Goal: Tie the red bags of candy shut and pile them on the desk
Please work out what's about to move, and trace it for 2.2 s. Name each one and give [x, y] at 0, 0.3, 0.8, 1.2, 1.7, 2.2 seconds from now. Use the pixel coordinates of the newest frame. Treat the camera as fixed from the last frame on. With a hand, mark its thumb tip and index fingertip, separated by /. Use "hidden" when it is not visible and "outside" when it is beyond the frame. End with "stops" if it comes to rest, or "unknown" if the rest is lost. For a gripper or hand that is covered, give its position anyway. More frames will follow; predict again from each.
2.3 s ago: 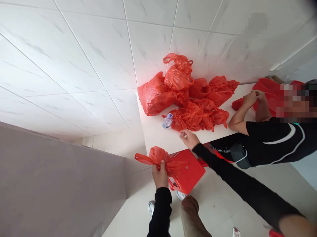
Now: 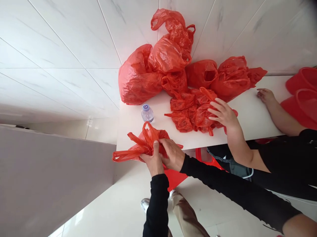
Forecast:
left hand: [155, 140]/[147, 145] [149, 144]/[146, 144] [147, 146]/[142, 145] [151, 143]/[144, 143] [145, 151]/[142, 150] [143, 153]/[134, 152]
right hand: [160, 155]/[155, 146] [174, 139]/[169, 130] [193, 116]/[193, 111] [165, 157]/[160, 153] [177, 114]/[179, 109] [173, 123]/[174, 118]

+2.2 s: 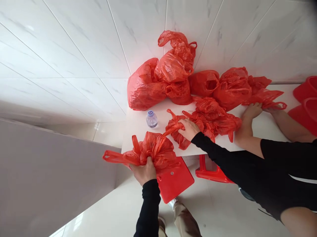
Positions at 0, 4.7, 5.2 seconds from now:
small bunch of red candy bags: [214, 118] outside hidden
right hand: [176, 128]/[177, 124] outside unknown

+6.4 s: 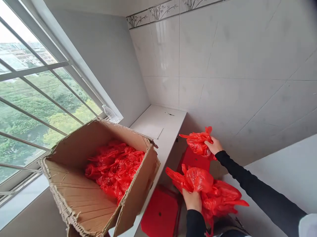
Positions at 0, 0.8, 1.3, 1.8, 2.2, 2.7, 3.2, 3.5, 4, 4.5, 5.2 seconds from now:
large bunch of red candy bags: [211, 192] [191, 145] [154, 121] [149, 118] [146, 116] stops
small bunch of red candy bags: [201, 143] [190, 122] [156, 111] [153, 108] stops
single red candy bag: hidden hidden hidden hidden [137, 115] [152, 114] [164, 127] [169, 127] [170, 127] [169, 127] [169, 124]
left hand: [195, 176]/[194, 175] [180, 132]/[178, 132] [145, 110]/[145, 111] unknown
right hand: [204, 139]/[206, 138] [191, 114]/[192, 113] [154, 105]/[155, 105] [150, 104]/[150, 102] [146, 105]/[145, 104] [154, 114]/[150, 112] [170, 124]/[167, 123] [171, 125]/[168, 124] [171, 123]/[170, 122] [171, 122]/[170, 122] [170, 119]/[168, 117]

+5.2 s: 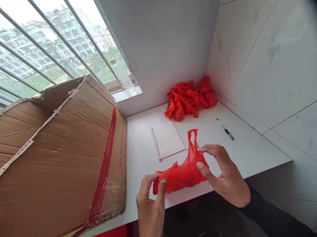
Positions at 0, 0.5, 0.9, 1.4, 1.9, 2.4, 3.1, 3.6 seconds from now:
single red candy bag: [183, 174] [175, 179] [177, 182] [176, 179] [182, 189] [184, 182] [187, 204] [194, 205]
left hand: [165, 179]/[163, 178] [151, 185]/[156, 178] [163, 185]/[156, 184] [163, 184]/[159, 187] [166, 181]/[166, 181] [170, 196]/[161, 176] [198, 203]/[183, 179] [173, 183]/[186, 179]
right hand: [200, 163]/[197, 152] [193, 175]/[192, 178] [192, 167]/[192, 171] [189, 181]/[184, 185] [200, 188]/[187, 176] [203, 163]/[198, 148] [205, 197]/[196, 190] [205, 188]/[212, 195]

